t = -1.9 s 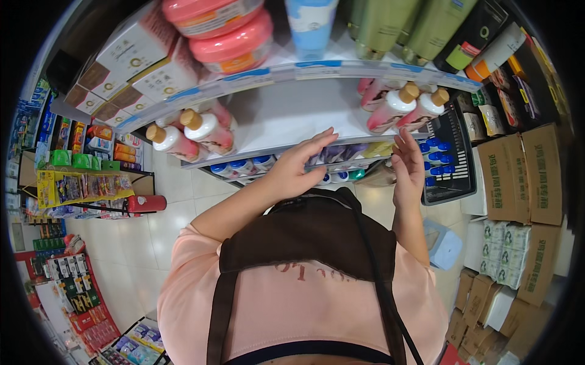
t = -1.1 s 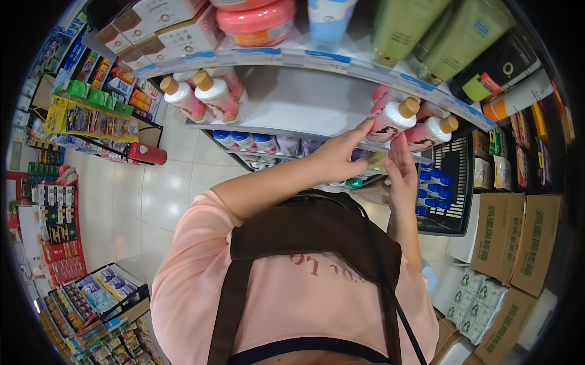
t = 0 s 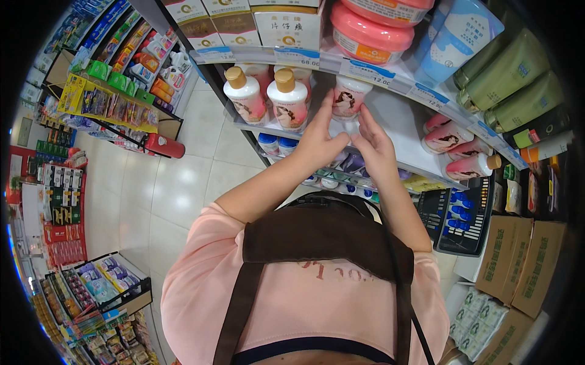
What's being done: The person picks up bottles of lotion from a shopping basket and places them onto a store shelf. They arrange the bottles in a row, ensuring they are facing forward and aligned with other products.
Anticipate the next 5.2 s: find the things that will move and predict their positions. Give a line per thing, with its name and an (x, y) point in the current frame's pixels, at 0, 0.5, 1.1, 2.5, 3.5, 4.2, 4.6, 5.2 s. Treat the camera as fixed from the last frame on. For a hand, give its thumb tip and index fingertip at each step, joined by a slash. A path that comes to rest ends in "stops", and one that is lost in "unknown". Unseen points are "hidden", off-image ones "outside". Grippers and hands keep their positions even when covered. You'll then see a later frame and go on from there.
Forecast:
pink and white lotion bottle with gold cap: (348, 96) (342, 90) stops
pink and white lotion bottle with gold cap: (446, 138) (446, 138) (446, 138) (447, 138) (350, 104) (337, 96) stops
left hand: (345, 135)/(329, 90) (340, 120)/(323, 81) (339, 119)/(322, 80) (426, 166)/(429, 123) (344, 147)/(325, 100) (336, 137)/(316, 95) (338, 132)/(317, 92) (335, 154)/(321, 108)
right hand: (351, 135)/(361, 107) (348, 119)/(357, 93) (346, 116)/(355, 92) (429, 162)/(451, 142) (349, 147)/(363, 108) (342, 138)/(351, 99) unknown

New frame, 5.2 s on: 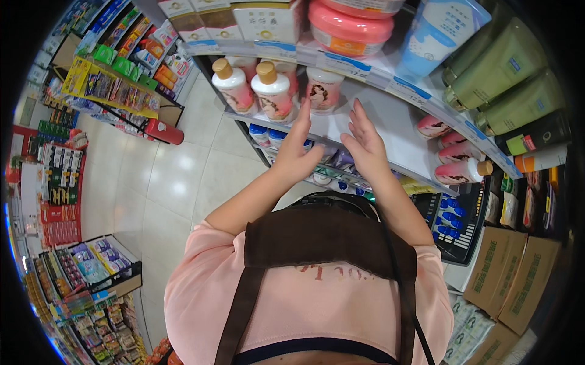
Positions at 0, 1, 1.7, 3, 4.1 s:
pink and white lotion bottle with gold cap: (433, 126) (432, 127) (425, 127) (339, 108) (314, 103)
left hand: (317, 147)/(306, 102) (422, 150)/(423, 112) (410, 149)/(415, 109) (326, 156)/(316, 108) (307, 152)/(296, 105)
right hand: (341, 135)/(355, 102) (423, 138)/(445, 123) (416, 144)/(437, 125) (338, 158)/(356, 114) (320, 155)/(332, 113)

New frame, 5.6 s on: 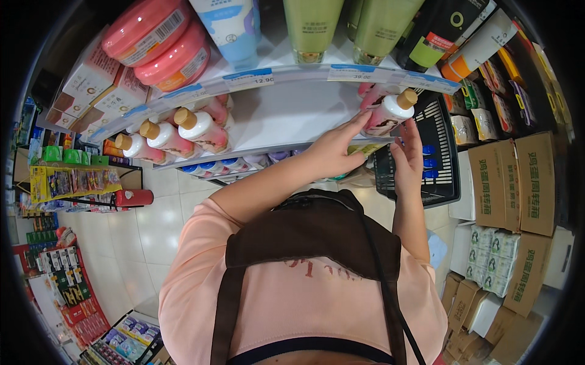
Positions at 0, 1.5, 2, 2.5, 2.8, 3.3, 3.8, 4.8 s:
pink and white lotion bottle with gold cap: (390, 112) (257, 101) (254, 102) (252, 102) (253, 101) (256, 92) (251, 95) (251, 95)
left hand: (359, 155)/(368, 111) (268, 137)/(238, 101) (267, 139)/(237, 100) (266, 141)/(236, 102) (266, 134)/(236, 97) (273, 118)/(235, 88) (262, 182)/(252, 140) (236, 184)/(219, 156)
right hand: (391, 145)/(409, 119) (271, 129)/(274, 92) (269, 127)/(272, 91) (266, 129)/(271, 92) (267, 124)/(271, 90) (269, 108)/(271, 79) (268, 128)/(262, 103) (264, 114)/(274, 86)

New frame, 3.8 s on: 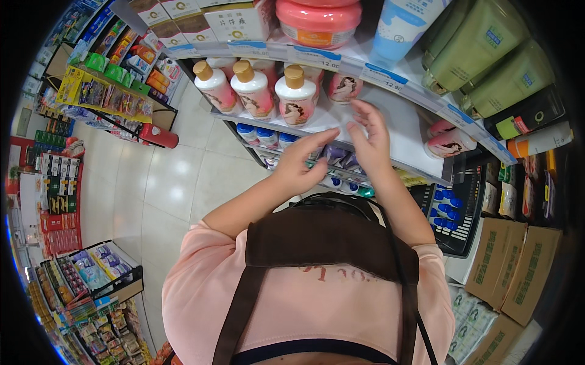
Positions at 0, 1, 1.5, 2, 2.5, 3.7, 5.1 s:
pink and white lotion bottle with gold cap: (450, 144) (450, 144) (450, 144) (450, 144) (450, 144) (375, 108) (342, 97)
left hand: (322, 171)/(331, 128) (296, 163)/(297, 129) (351, 142)/(342, 94) (354, 159)/(367, 114) (414, 167)/(437, 130) (360, 155)/(359, 101) (349, 155)/(357, 127)
right hand: (349, 125)/(353, 100) (347, 110)/(364, 89) (339, 89)/(348, 81) (375, 130)/(386, 111) (445, 165)/(465, 154) (372, 143)/(390, 110) (352, 100)/(352, 82)

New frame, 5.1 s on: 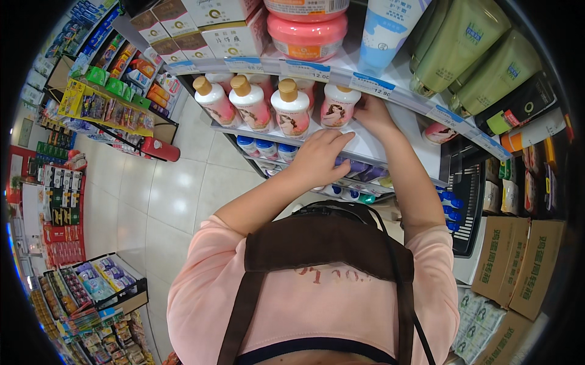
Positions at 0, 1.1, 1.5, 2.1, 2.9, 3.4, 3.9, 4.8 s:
pink and white lotion bottle with gold cap: (440, 132) (440, 132) (440, 132) (443, 135) (432, 138) (393, 131) (347, 123) (330, 120)
left hand: (346, 162)/(352, 134) (347, 157)/(348, 122) (352, 171)/(360, 140) (431, 161)/(436, 123) (413, 160)/(419, 121) (369, 166)/(375, 122) (334, 166)/(327, 121) (320, 162)/(316, 121)
right hand: (347, 108)/(346, 91) (345, 107)/(344, 96) (366, 119)/(368, 104) (444, 142)/(456, 131) (429, 153)/(439, 136) (394, 162)/(405, 136) (360, 157)/(366, 127) (349, 152)/(352, 122)

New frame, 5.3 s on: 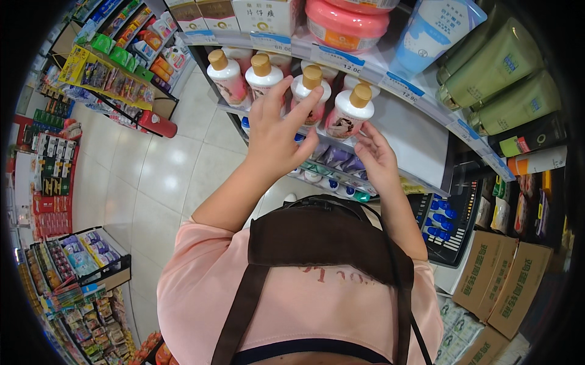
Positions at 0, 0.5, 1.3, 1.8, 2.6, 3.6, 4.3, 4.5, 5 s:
white bottle with blue cap: hidden hidden hidden hidden (418, 233) (416, 235) (440, 243) (444, 245) (436, 233)
left hand: (308, 130)/(319, 93) (309, 130)/(322, 92) (312, 170)/(330, 166) (377, 217)/(388, 218) (413, 235)/(414, 227) (407, 238)/(408, 230) (430, 248)/(439, 236) (432, 254)/(441, 237) (428, 249)/(435, 225)
right hand: (355, 147)/(363, 121) (354, 147)/(362, 120) (374, 172)/(377, 155) (407, 225)/(408, 217) (418, 239)/(421, 230) (418, 242)/(419, 234) (442, 252)/(446, 241) (449, 257)/(456, 244) (436, 252)/(445, 233)

